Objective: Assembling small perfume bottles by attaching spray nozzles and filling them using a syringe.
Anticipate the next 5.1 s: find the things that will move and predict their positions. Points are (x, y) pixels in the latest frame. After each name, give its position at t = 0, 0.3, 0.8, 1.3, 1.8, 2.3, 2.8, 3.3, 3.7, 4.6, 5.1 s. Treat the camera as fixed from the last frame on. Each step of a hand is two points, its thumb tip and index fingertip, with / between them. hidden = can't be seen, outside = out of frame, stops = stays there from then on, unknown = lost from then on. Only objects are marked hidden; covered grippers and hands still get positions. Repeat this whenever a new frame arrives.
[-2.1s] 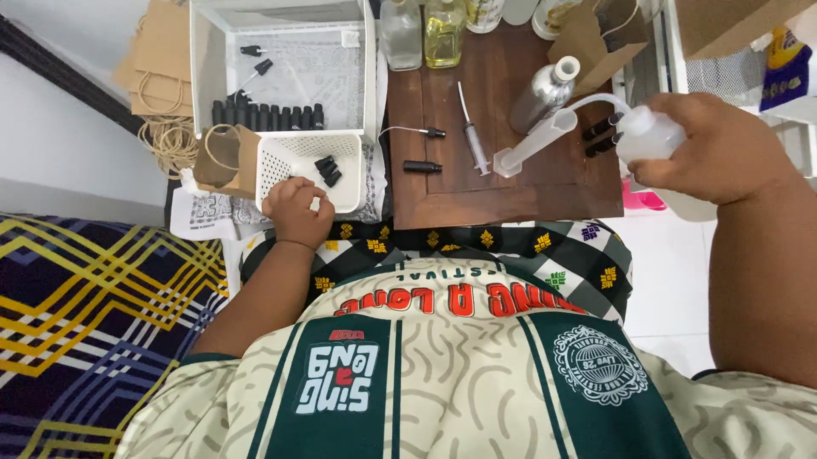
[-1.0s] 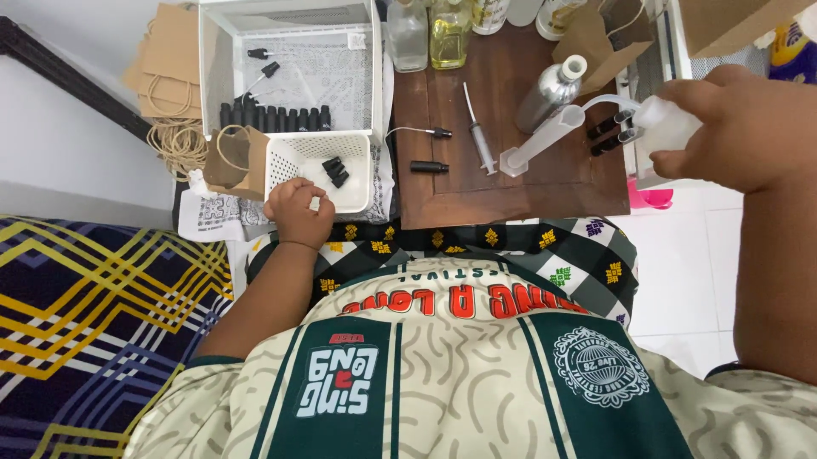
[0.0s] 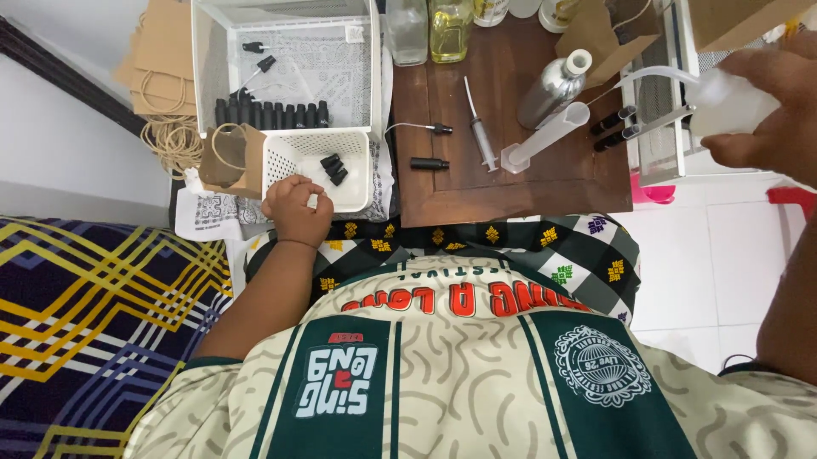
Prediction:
translucent squeeze wash bottle: (735, 107) (690, 121) (674, 124) (668, 128) (680, 142) (597, 145) (587, 144) (588, 130) stops
plastic graduated cylinder: (545, 138) (545, 138) (545, 138) (545, 138) (545, 138) (545, 138) (545, 138) (544, 138) (560, 145) (440, 148) (450, 129)
small black perfume bottle: (429, 163) (429, 163) (429, 163) (429, 163) (429, 163) (429, 163) (429, 163) (439, 171) (437, 155) (421, 224) (421, 229)
small clear cap: (313, 201) (312, 202) (311, 202) (312, 201) (312, 201) (328, 193) hidden hidden hidden hidden hidden
left hand: (319, 198)/(323, 195) (318, 198)/(322, 195) (319, 198)/(322, 194) (318, 198)/(323, 194) (318, 198)/(322, 194) (337, 191)/(341, 189) (425, 180)/(425, 155) (426, 179)/(425, 160) (442, 166)/(440, 143) (415, 234)/(432, 192) (417, 235)/(432, 194)
right hand: (716, 150)/(722, 67) (679, 152)/(684, 82) (665, 156)/(671, 80) (664, 156)/(665, 84) (658, 152)/(694, 96) (591, 152)/(631, 122) (577, 153)/(633, 114) (544, 144)/(570, 107) (572, 130)/(578, 97) (444, 186)/(426, 141) (441, 198)/(425, 163)

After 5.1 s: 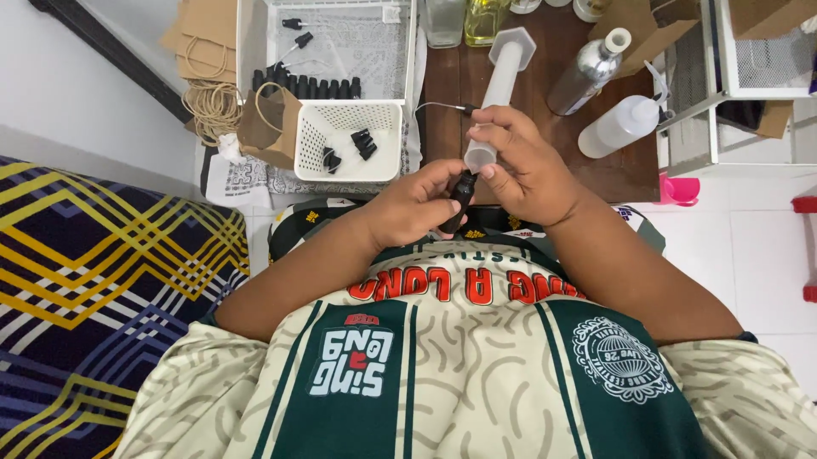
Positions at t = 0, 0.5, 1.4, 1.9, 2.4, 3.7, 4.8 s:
plastic graduated cylinder: (498, 97) (507, 86) (509, 86) (513, 87) (514, 89) (510, 93) (512, 77)
small black perfume bottle: (458, 200) (457, 208) (455, 210) (456, 210) (455, 210) (453, 212) (382, 195)
left hand: (454, 205)/(470, 167) (455, 210)/(468, 176) (454, 213)/(469, 182) (456, 211)/(468, 182) (455, 210)/(463, 178) (449, 215)/(469, 185) (389, 202)/(383, 182)
right hand: (484, 165)/(471, 129) (480, 178)/(466, 145) (478, 184)/(463, 154) (480, 185)/(465, 157) (479, 184)/(464, 158) (474, 194)/(460, 171) (520, 71)/(535, 42)

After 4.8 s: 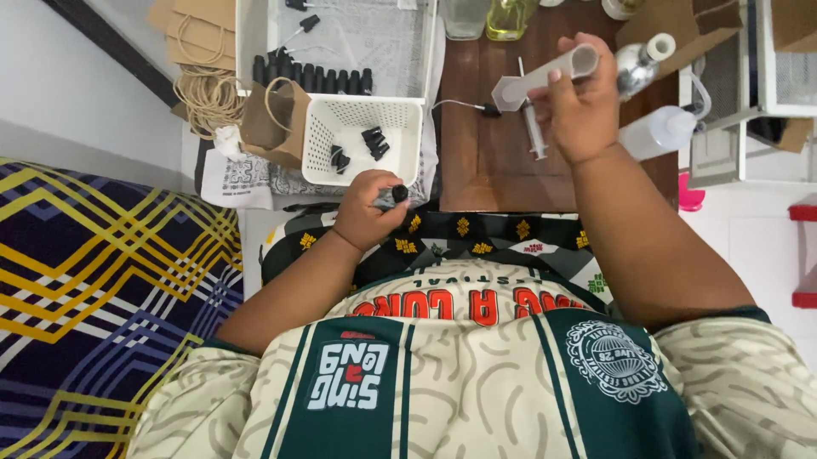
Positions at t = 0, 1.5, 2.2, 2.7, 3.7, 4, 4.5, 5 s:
plastic graduated cylinder: (545, 78) (527, 54) stops
small black perfume bottle: (398, 195) (384, 177) (440, 202) (454, 222) (461, 240) (449, 229) (428, 217) (423, 218)
black spray nozzle with dip tube: (489, 111) (503, 125) (590, 207) (589, 239) (508, 265) (481, 247) (444, 223) (430, 229)
small clear cap: (383, 199) (371, 182) (421, 209) (435, 228) hidden hidden hidden hidden
left hand: (406, 202)/(401, 182) (395, 182)/(382, 163) (452, 207)/(441, 181) (470, 230)/(461, 202) (480, 247)/(481, 219) (460, 236)/(466, 212) (432, 221)/(436, 206) (421, 221)/(429, 210)
right hand: (556, 72)/(575, 42) (502, 138)/(507, 124) (579, 200)/(564, 179) (568, 218)/(554, 199) (482, 256)/(479, 234) (459, 223)/(472, 215) (439, 225)/(438, 198) (424, 235)/(421, 211)

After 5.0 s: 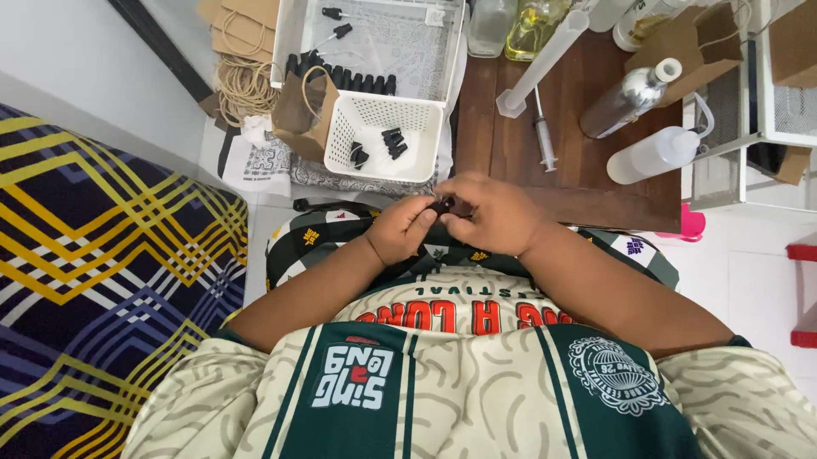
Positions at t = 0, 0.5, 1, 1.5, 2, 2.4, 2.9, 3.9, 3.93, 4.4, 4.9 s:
small black perfume bottle: (437, 207) (440, 214) (438, 223) (446, 214) (451, 211) (469, 210) (588, 194) (590, 191) stops
black spray nozzle with dip tube: (449, 203) (456, 212) (456, 214) (464, 198) (469, 195) (486, 195) (613, 175) stops
small clear cap: hidden hidden hidden hidden hidden hidden (367, 195) (351, 185) (351, 185) (354, 181) hidden
left hand: (435, 209)/(443, 201) (437, 214)/(442, 209) (449, 237)/(449, 225) (458, 224)/(460, 211) (460, 222)/(461, 201) (468, 222)/(474, 200) (378, 188)/(376, 182) (364, 180)/(357, 174) (364, 180)/(356, 174) (361, 178)/(363, 178) (355, 174)/(363, 179)
right hand: (438, 219)/(437, 197) (443, 226)/(444, 205) (446, 230)/(438, 199) (458, 211)/(447, 196) (469, 196)/(471, 181) (480, 207)/(473, 187) (629, 165)/(596, 174) (620, 166)/(602, 174) stops

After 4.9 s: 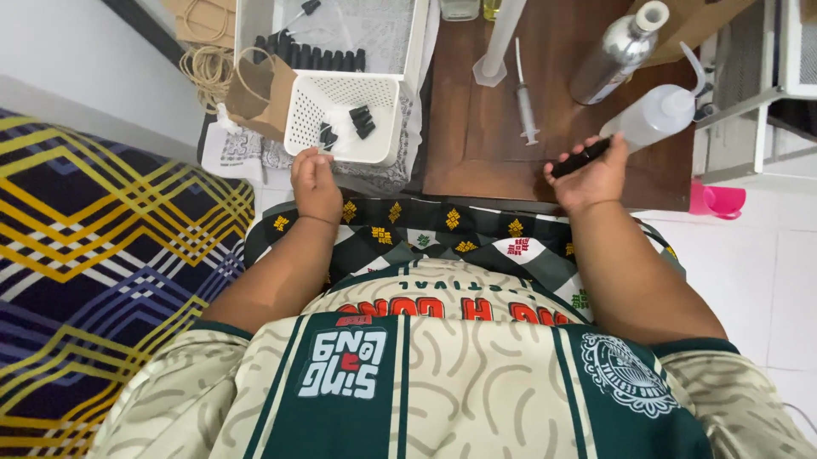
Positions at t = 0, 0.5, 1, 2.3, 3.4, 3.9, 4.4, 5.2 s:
small black perfume bottle: (574, 162) (565, 152) (558, 151) (556, 146) (550, 145) (549, 146) (551, 136) (564, 150)
black spray nozzle with dip tube: (601, 147) (594, 130) (581, 127) (577, 119) (568, 118) (567, 119) (572, 111) (582, 131)
black spray nozzle with dip tube: hidden hidden hidden (349, 98) (351, 115) stops
left hand: (320, 158)/(331, 164) (327, 142)/(328, 138) (345, 134)/(341, 128) (330, 117)/(335, 118) (366, 143)/(356, 141) (320, 108)/(323, 103) (372, 92)/(370, 97) (365, 143)/(351, 108)
right hand: (612, 136)/(592, 147) (577, 140)/(579, 132) (559, 145)/(569, 127) (555, 147)/(564, 123) (549, 143)/(555, 120) (551, 145)/(553, 122) (570, 132)/(558, 115) (587, 119)/(575, 135)

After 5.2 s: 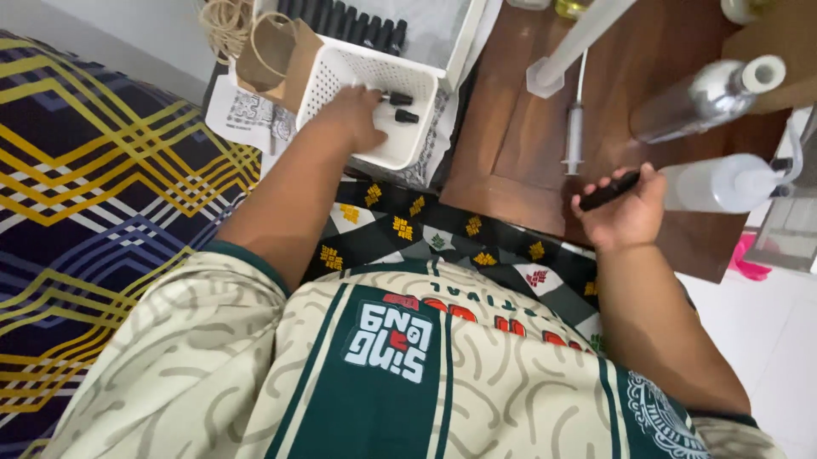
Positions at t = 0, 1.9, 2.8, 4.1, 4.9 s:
small black perfume bottle: (604, 194) (601, 165) (581, 203) (443, 225) (765, 182)
black spray nozzle with dip tube: (631, 179) (633, 148) (606, 191) hidden hidden
small clear cap: hidden hidden (329, 161) hidden (772, 172)
right hand: (641, 167)/(621, 181) (648, 139)/(612, 153) (622, 177)/(597, 189) (454, 213)/(458, 225) (727, 156)/(762, 161)

